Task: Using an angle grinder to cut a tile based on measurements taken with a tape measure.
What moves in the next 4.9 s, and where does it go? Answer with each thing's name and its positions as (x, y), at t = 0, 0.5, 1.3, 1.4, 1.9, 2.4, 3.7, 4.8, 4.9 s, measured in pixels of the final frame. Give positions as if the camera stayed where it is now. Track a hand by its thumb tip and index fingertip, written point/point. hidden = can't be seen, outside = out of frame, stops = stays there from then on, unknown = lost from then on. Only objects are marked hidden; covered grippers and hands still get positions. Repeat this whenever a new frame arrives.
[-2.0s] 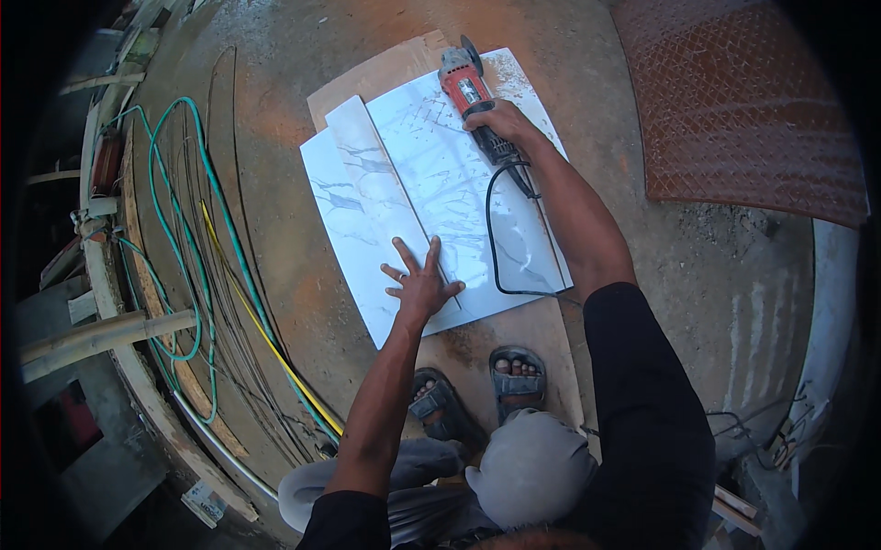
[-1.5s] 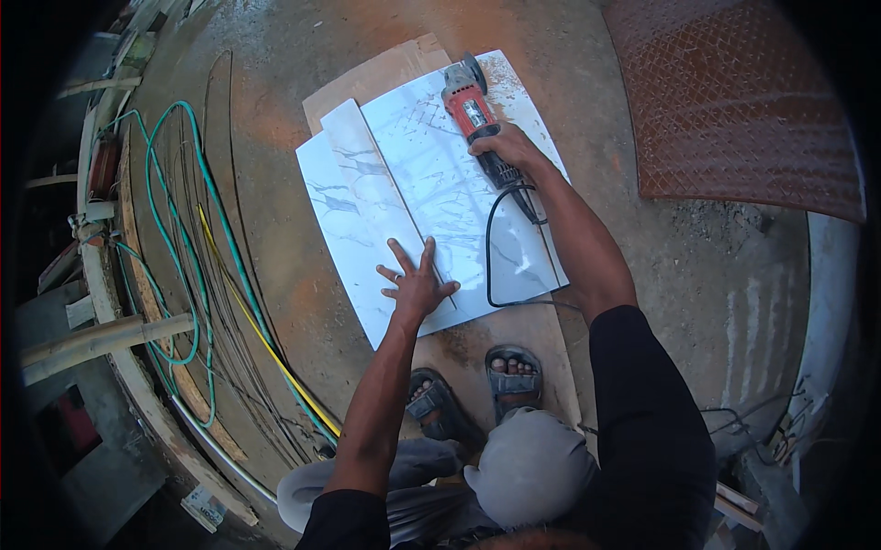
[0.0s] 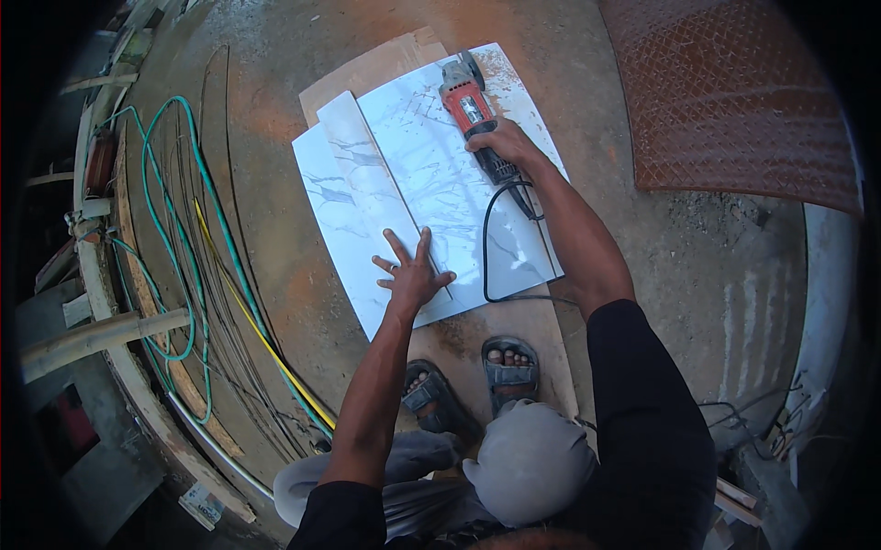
red angle grinder: (469, 107) (468, 104) (479, 124) (475, 118) (476, 119) (497, 163) (490, 149) (496, 161) (490, 150)
right hand: (471, 144)/(479, 131) (469, 140)/(477, 128) (481, 162)/(488, 145) (477, 156)/(483, 143) (476, 159)/(483, 144) (499, 205)/(504, 182) (491, 189)/(500, 170) (497, 199)/(505, 181) (492, 187)/(498, 173)

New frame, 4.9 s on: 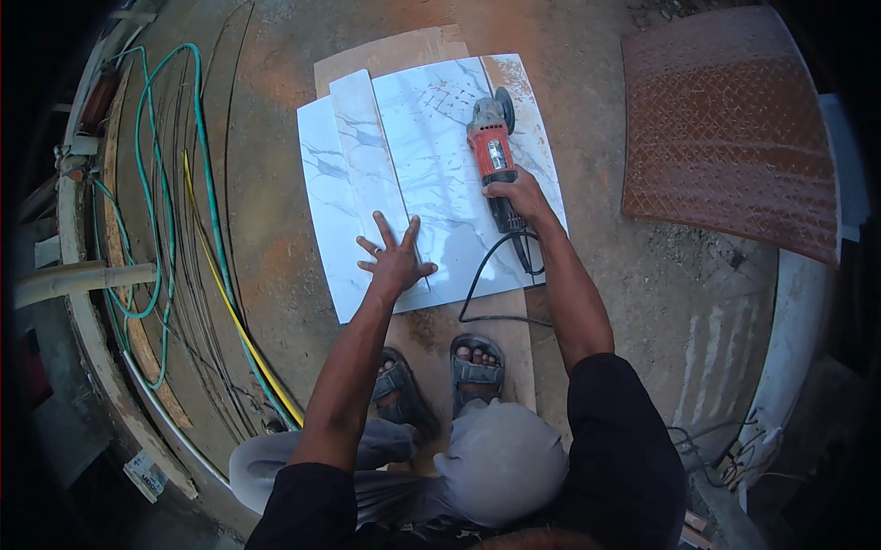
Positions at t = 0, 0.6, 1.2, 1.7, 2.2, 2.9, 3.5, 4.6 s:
red angle grinder: (493, 153) (506, 207) (495, 164) (510, 225) (500, 182) (509, 224) (508, 213) (513, 252)
right hand: (488, 188)/(495, 177) (500, 245)/(509, 224) (490, 200)/(497, 187) (502, 265)/(511, 242) (494, 218)/(502, 202) (501, 262)/(510, 240) (501, 252)/(509, 232) (505, 291)/(517, 264)

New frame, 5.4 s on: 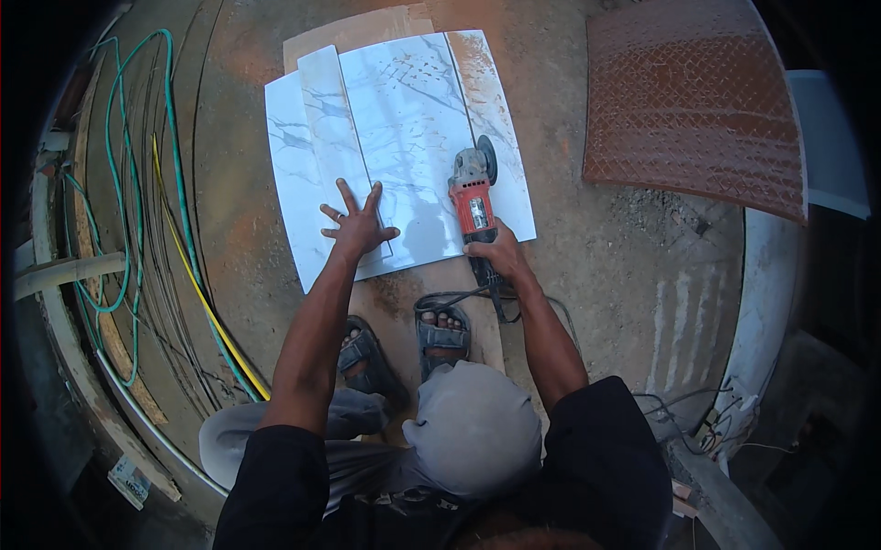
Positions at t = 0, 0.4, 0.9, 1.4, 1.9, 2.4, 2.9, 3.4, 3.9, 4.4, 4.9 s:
red angle grinder: (475, 208) (473, 206) (478, 227) (475, 208) (481, 248) (474, 212) (484, 255) (477, 225) (484, 251) (486, 267) (481, 249)
right hand: (467, 246)/(478, 222) (468, 245)/(478, 221) (471, 265)/(481, 239) (466, 245)/(476, 223) (474, 284)/(484, 255) (467, 248)/(477, 225) (476, 290)/(485, 262) (469, 264)/(479, 238) (476, 288)/(485, 261) (479, 302)/(488, 274) (475, 287)/(484, 261)

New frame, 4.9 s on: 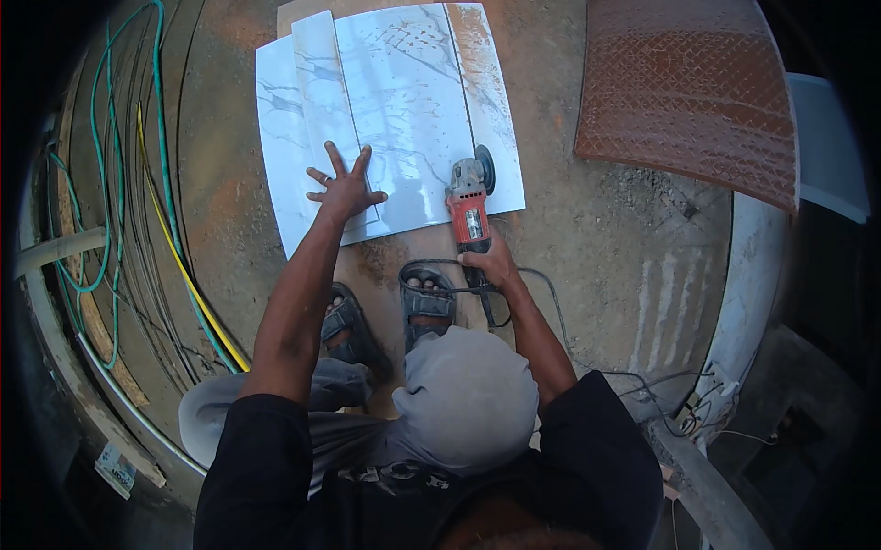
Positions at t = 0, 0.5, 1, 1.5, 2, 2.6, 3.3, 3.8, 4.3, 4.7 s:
red angle grinder: (469, 217) (474, 233) (477, 251) (475, 236) (472, 228) (474, 232) (474, 236) (473, 236) (468, 236) (469, 243)
right hand: (462, 255)/(472, 231) (466, 272)/(475, 244) (469, 287)/(476, 259) (467, 273)/(476, 247) (464, 265)/(473, 240) (466, 271)/(475, 246) (466, 273)/(474, 248) (466, 274)/(476, 246) (464, 277)/(477, 250) (465, 283)/(477, 254)

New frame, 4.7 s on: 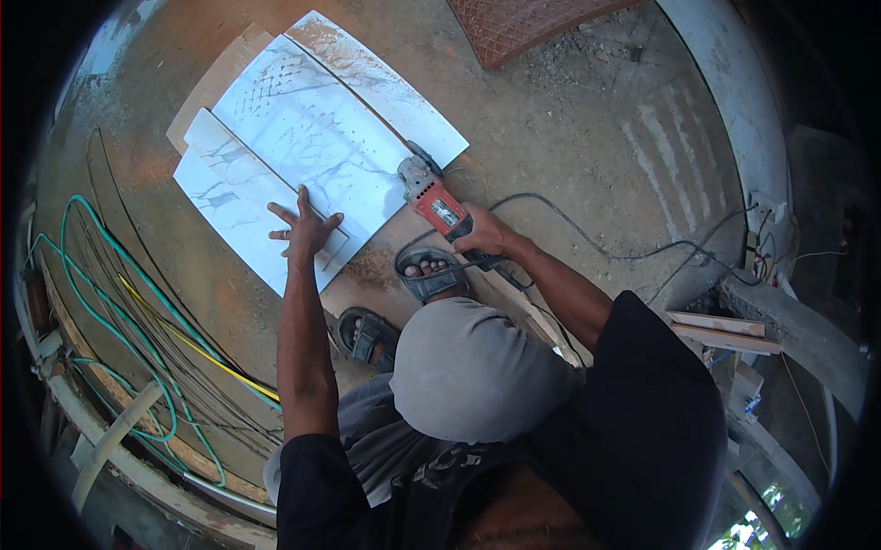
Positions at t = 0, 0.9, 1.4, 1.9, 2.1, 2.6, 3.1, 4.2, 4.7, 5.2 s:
red angle grinder: (439, 208) (438, 206) (447, 216) (484, 181) (476, 192) (506, 179) (556, 150) (552, 151) (555, 143) (557, 158)
right hand: (456, 245)/(455, 212) (455, 244)/(454, 214) (462, 254)/(462, 221) (488, 230)/(479, 191) (483, 237)/(468, 194) (509, 217)/(522, 181) (548, 182)/(573, 159) (544, 181)/(572, 147) (549, 177)/(578, 148) (445, 162)/(454, 122)

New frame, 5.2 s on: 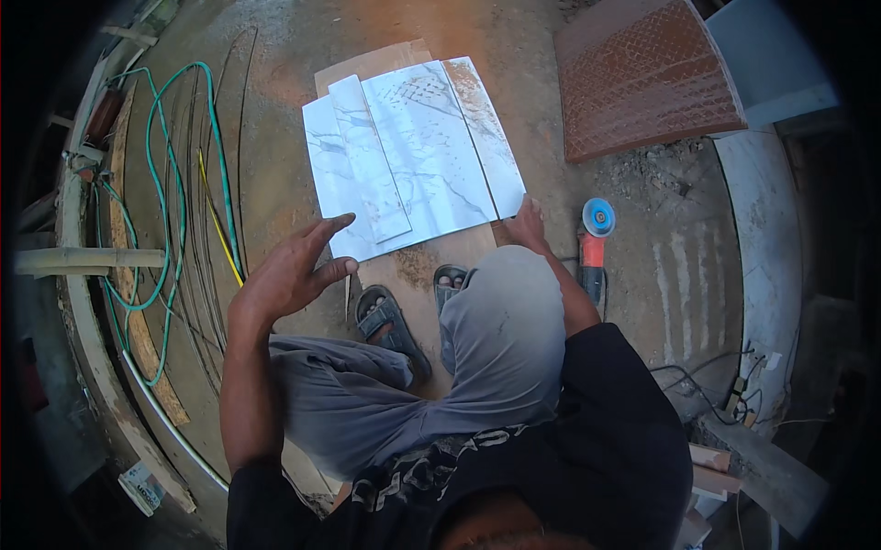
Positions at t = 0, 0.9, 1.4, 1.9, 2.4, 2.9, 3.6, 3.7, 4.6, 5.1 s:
dusty white marble tile strip: (487, 135) (488, 131) (529, 116) (722, 404) (684, 519) (653, 508) (645, 512) (647, 510) (678, 483) (687, 471)
left hand: (356, 262)/(349, 212) (351, 245)/(345, 199) (358, 239)/(352, 190) (342, 214)/(345, 178) (354, 209)/(364, 178) unknown
right hand: (508, 219)/(528, 192) (508, 206)/(526, 188) (571, 130)/(571, 128) (765, 398)/(762, 386) (710, 539)/(705, 538) (661, 541)/(659, 539) (663, 541)/(660, 541) (666, 541)/(664, 541) (716, 506)/(711, 507) (738, 468)/(736, 473)

